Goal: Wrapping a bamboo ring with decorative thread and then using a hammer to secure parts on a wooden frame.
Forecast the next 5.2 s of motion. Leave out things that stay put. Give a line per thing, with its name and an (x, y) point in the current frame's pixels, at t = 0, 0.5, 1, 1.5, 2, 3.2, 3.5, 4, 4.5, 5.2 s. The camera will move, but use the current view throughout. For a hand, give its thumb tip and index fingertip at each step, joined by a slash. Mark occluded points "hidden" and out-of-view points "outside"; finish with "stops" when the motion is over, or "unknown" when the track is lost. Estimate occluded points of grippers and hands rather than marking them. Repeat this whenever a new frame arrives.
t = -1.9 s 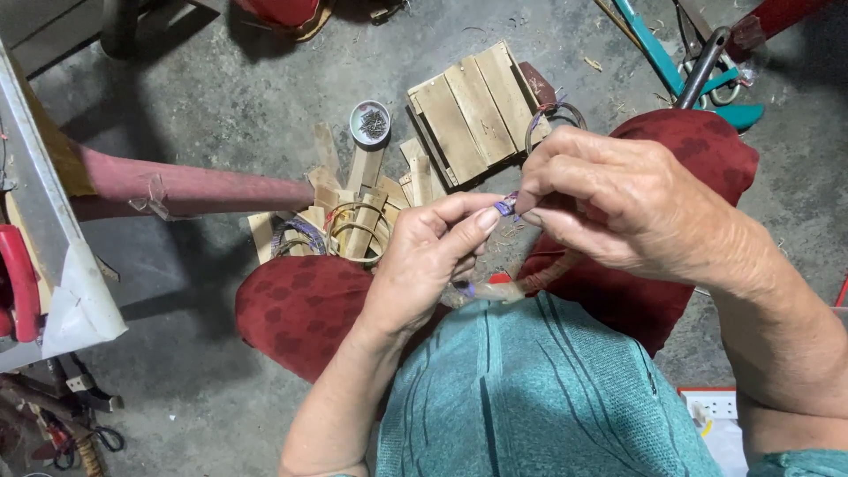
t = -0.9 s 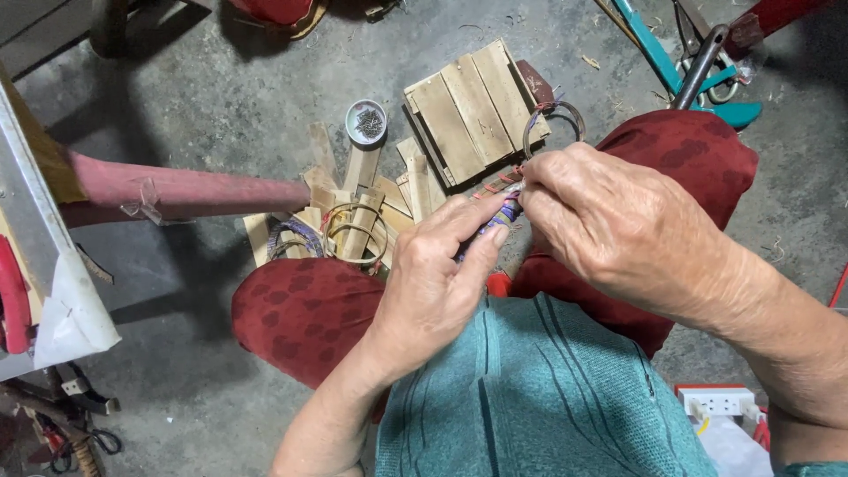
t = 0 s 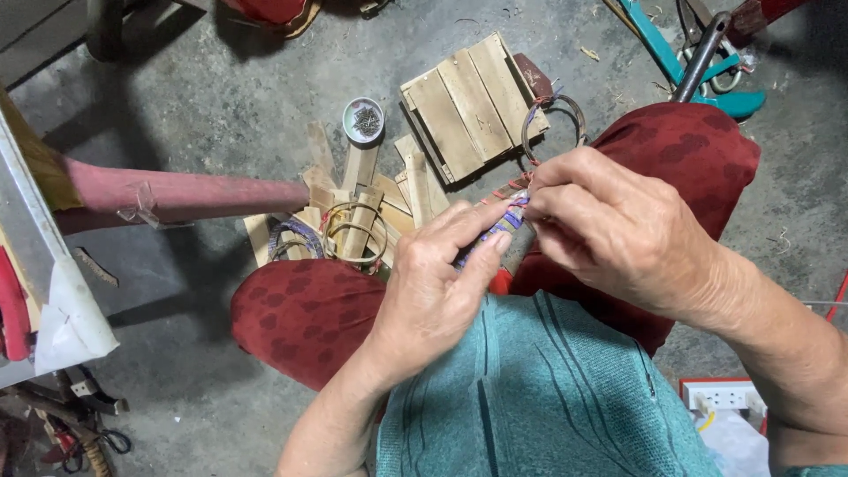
bamboo ring wrapped in purple and red thread: (507, 219) (513, 221) (510, 223) (510, 215) (513, 211) (509, 213) (506, 212) (508, 220) (509, 226) (465, 202)
left hand: (503, 238)/(521, 200) (509, 240)/(530, 204) (509, 237)/(529, 201) (506, 234)/(524, 193) (508, 234)/(523, 196) (510, 236)/(525, 198) (503, 240)/(518, 202) (514, 243)/(527, 203) (497, 241)/(518, 212) (485, 224)/(436, 180)
right hand: (545, 216)/(532, 198) (546, 225)/(543, 207) (540, 224)/(536, 211) (545, 215)/(534, 197) (543, 216)/(545, 200) (536, 218)/(538, 194) (540, 220)/(529, 197) (537, 218)/(533, 199) (557, 222)/(553, 214) (513, 220)/(522, 214)

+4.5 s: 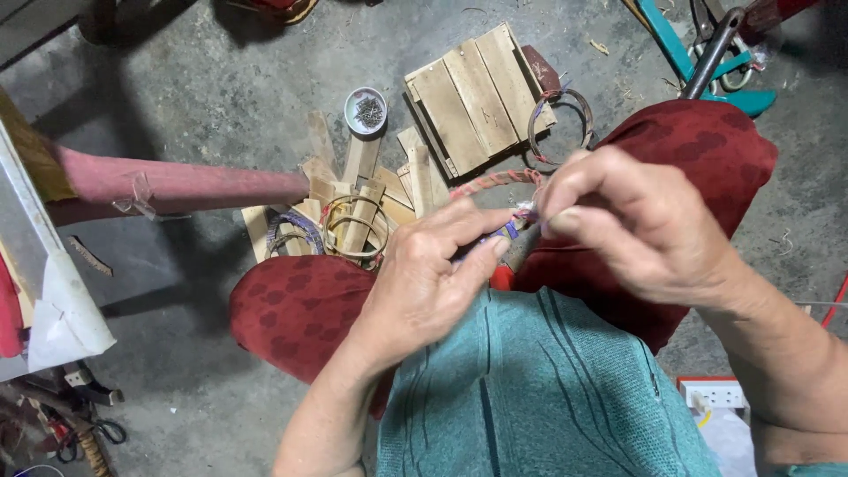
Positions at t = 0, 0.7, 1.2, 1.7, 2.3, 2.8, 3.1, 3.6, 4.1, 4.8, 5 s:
bamboo ring wrapped in purple and red thread: (511, 228) (467, 203) (438, 168) (483, 177) (485, 177) (465, 171) (473, 174) (487, 171) stops
left hand: (499, 244)/(521, 213) (487, 226)/(436, 180) (447, 217)/(471, 199) (472, 223)/(477, 196) (468, 257)/(471, 216) (463, 249)/(456, 222) (469, 247)/(468, 222) (479, 248)/(481, 220) (484, 247)/(482, 216) (486, 250)/(480, 229) (492, 261)/(485, 220)
right hand: (561, 224)/(557, 216) (516, 222)/(526, 217) (466, 266)/(471, 257) (524, 232)/(522, 230) (554, 245)/(558, 236) (494, 252)/(516, 219) (486, 257)/(523, 227) (492, 248)/(525, 222) (504, 241)/(536, 217) (494, 227)/(507, 223) (501, 220)/(517, 221)

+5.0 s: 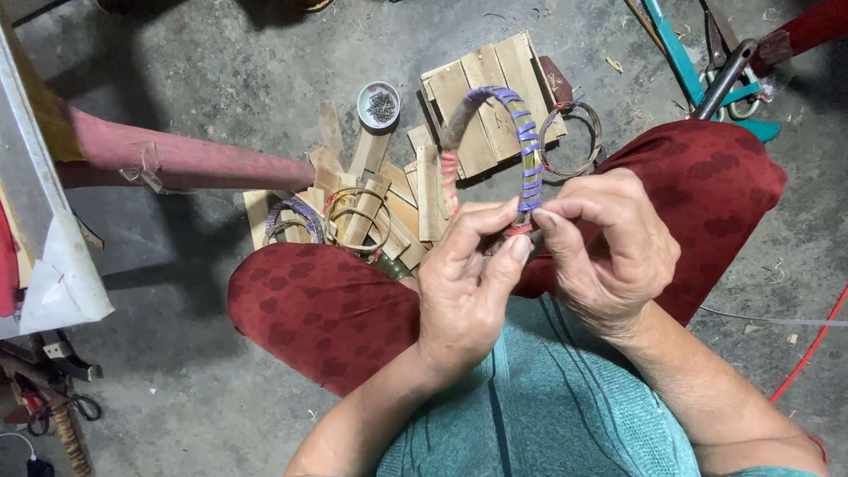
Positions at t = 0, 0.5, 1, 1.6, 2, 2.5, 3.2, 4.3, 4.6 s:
bamboo ring wrapped in purple and red thread: (530, 154) (531, 150) (537, 147) (548, 149) (536, 192) (512, 218) (501, 135) (480, 190) (503, 149)
left hand: (523, 247)/(521, 206) (522, 238)/(513, 212) (524, 237)/(519, 214) (516, 229)/(525, 204) (503, 235)/(512, 205) (500, 236)/(512, 208) (491, 210)/(499, 202) (476, 213)/(468, 191) (461, 192)/(455, 183)
right hand: (536, 208)/(555, 209) (536, 218)/(546, 210) (537, 215)/(546, 210) (539, 209)/(540, 201) (601, 114)/(611, 125) (513, 212)/(516, 207) (509, 200)/(500, 210) (491, 142)/(490, 88) (495, 203)/(488, 193)

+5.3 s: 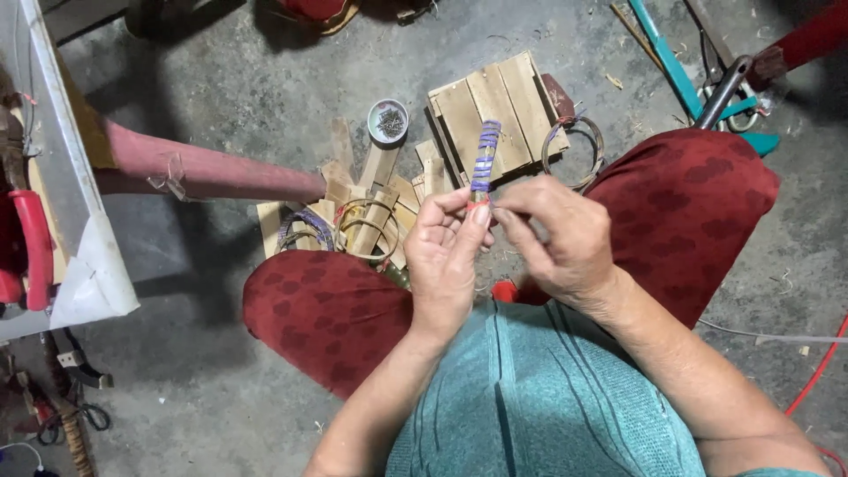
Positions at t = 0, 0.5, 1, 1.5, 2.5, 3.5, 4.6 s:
bamboo ring wrapped in purple and red thread: (484, 164) (501, 172) (524, 172) (540, 163) (517, 155) (532, 180) (540, 180)
left hand: (484, 208)/(475, 185) (499, 225)/(490, 198) (506, 236)/(507, 195) (481, 224)/(501, 194) (524, 249)/(506, 213) (497, 234)/(490, 206) (518, 247)/(503, 215)
right hand: (502, 208)/(492, 205) (516, 232)/(520, 223) (529, 219)/(533, 216) (536, 226)/(545, 215) (534, 221)/(543, 214) (530, 230)/(536, 218) (542, 232)/(541, 219)

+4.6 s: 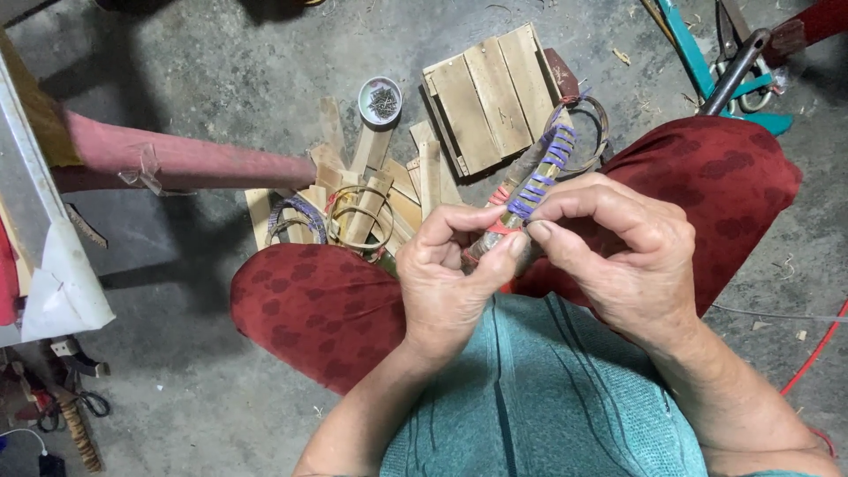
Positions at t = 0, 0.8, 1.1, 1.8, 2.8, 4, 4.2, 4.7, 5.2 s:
bamboo ring wrapped in purple and red thread: (541, 180) (549, 178) (548, 177) (551, 178) (548, 180) (557, 181) (551, 187) (546, 195) (557, 194)
left hand: (516, 252)/(500, 218) (524, 250)/(509, 219) (523, 251)/(510, 220) (528, 251)/(514, 222) (523, 252)/(506, 221) (537, 254)/(528, 209) (523, 260)/(513, 214) (510, 259)/(505, 216) (524, 261)/(516, 226)
right hand: (541, 237)/(541, 223) (544, 234)/(548, 233) (542, 228)/(545, 231) (547, 228)/(553, 223) (549, 234)/(547, 229) (554, 234)/(557, 229) (541, 242)/(545, 232) (544, 251)/(542, 244) (546, 258)/(552, 252)

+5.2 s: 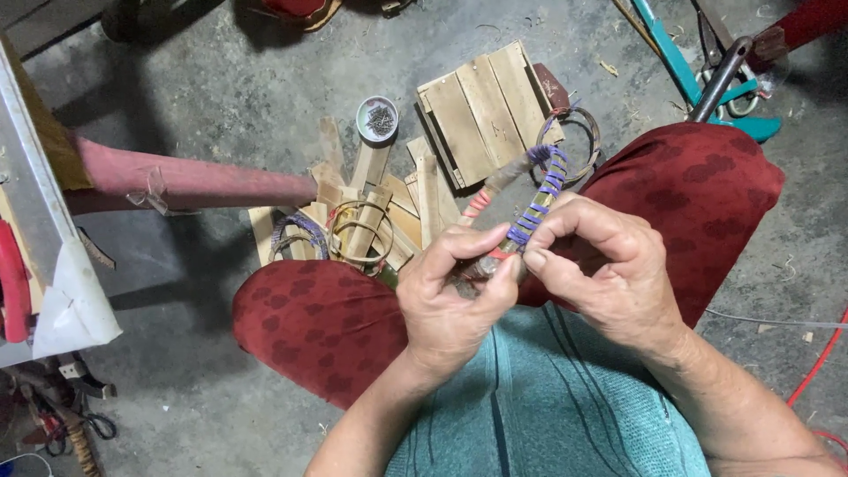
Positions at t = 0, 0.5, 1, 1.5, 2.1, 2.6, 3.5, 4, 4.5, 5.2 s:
bamboo ring wrapped in purple and red thread: (541, 201) (548, 200) (537, 199) (537, 196) (533, 203) (517, 195) (421, 104) (445, 96) (460, 97) (443, 100)
left hand: (513, 267)/(503, 233) (519, 269)/(512, 230) (521, 270)/(504, 232) (517, 271)/(501, 236) (501, 269)/(506, 227) (519, 281)/(503, 251) (461, 171)/(420, 136) (479, 174)/(444, 141) (486, 174)/(461, 142) (480, 173)/(439, 138)
right hand: (534, 263)/(539, 257) (536, 256)/(539, 256) (535, 255)/(533, 245) (535, 254)/(536, 247) (551, 255)/(555, 242) (530, 273)/(540, 260) (463, 149)/(465, 139) (476, 150)/(481, 143) (483, 147)/(491, 142) (474, 144)/(481, 140)

